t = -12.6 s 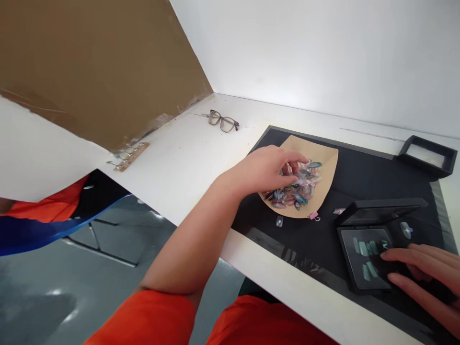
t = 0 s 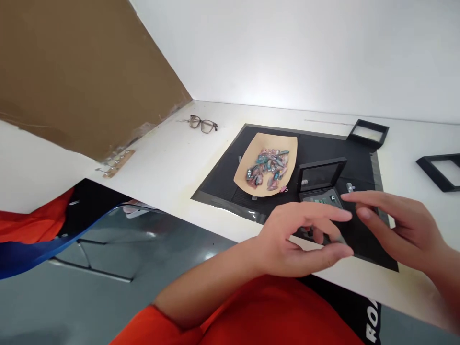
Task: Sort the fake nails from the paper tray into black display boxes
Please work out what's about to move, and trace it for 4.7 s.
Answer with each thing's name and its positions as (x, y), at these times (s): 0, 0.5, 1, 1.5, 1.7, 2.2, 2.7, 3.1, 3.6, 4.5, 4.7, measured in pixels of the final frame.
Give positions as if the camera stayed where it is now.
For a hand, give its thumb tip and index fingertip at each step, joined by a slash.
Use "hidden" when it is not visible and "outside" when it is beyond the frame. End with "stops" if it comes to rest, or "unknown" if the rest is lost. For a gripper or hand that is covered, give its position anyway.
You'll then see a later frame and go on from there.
long green fake nail: hidden (334, 211) hidden hidden hidden hidden hidden hidden hidden hidden (362, 236)
left hand: (353, 251)/(351, 233) (335, 222)/(332, 215) (329, 233)/(334, 246) (327, 233)/(330, 246) (326, 234)/(331, 247) (324, 234)/(331, 247) (323, 235)/(333, 250) (320, 238)/(329, 252) (321, 237)/(330, 248) (321, 234)/(332, 247) (342, 233)/(337, 229)
right hand: (358, 208)/(338, 201) (337, 217)/(323, 211) (343, 246)/(369, 238) (343, 245)/(348, 246) (343, 241)/(340, 242) (341, 233)/(337, 235) (341, 226)/(339, 234) (342, 227)/(337, 233) (344, 227)/(339, 232) (349, 243)/(364, 245) (357, 234)/(364, 241)

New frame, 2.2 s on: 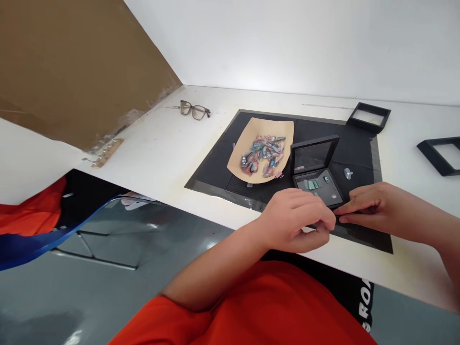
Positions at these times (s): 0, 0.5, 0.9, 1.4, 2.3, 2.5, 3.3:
left hand: (320, 219)/(326, 231) (318, 221)/(328, 234) (316, 223)/(324, 236) (317, 222)/(326, 233) (317, 219)/(327, 231) (338, 217)/(333, 214) (352, 224)/(341, 213)
right hand: (337, 219)/(333, 221) (338, 212)/(335, 221) (339, 213)/(333, 219) (340, 213)/(336, 219) (344, 227)/(360, 229) (353, 217)/(360, 225) (348, 224)/(351, 227)

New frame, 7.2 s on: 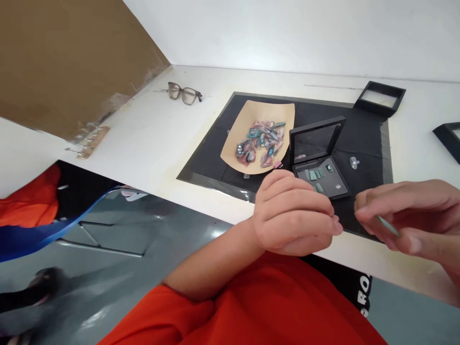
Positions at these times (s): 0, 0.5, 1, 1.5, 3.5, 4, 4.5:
long green fake nail: (388, 225) (405, 231) (434, 221) (440, 247) hidden hidden hidden
right hand: (401, 247)/(363, 219) outside/(378, 241) outside/(401, 239) (459, 282)/(407, 262) (345, 252)/(339, 262) (337, 227)/(333, 232) (342, 214)/(330, 207)

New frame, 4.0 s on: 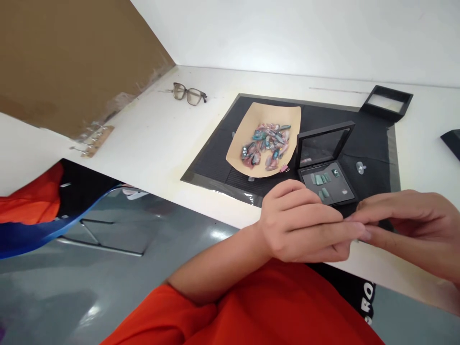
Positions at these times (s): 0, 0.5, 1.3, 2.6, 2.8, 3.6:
right hand: (347, 236)/(342, 239) (352, 221)/(338, 214) (342, 201)/(328, 193) (340, 199)/(329, 195) (338, 196)/(328, 193) (336, 198)/(326, 194)

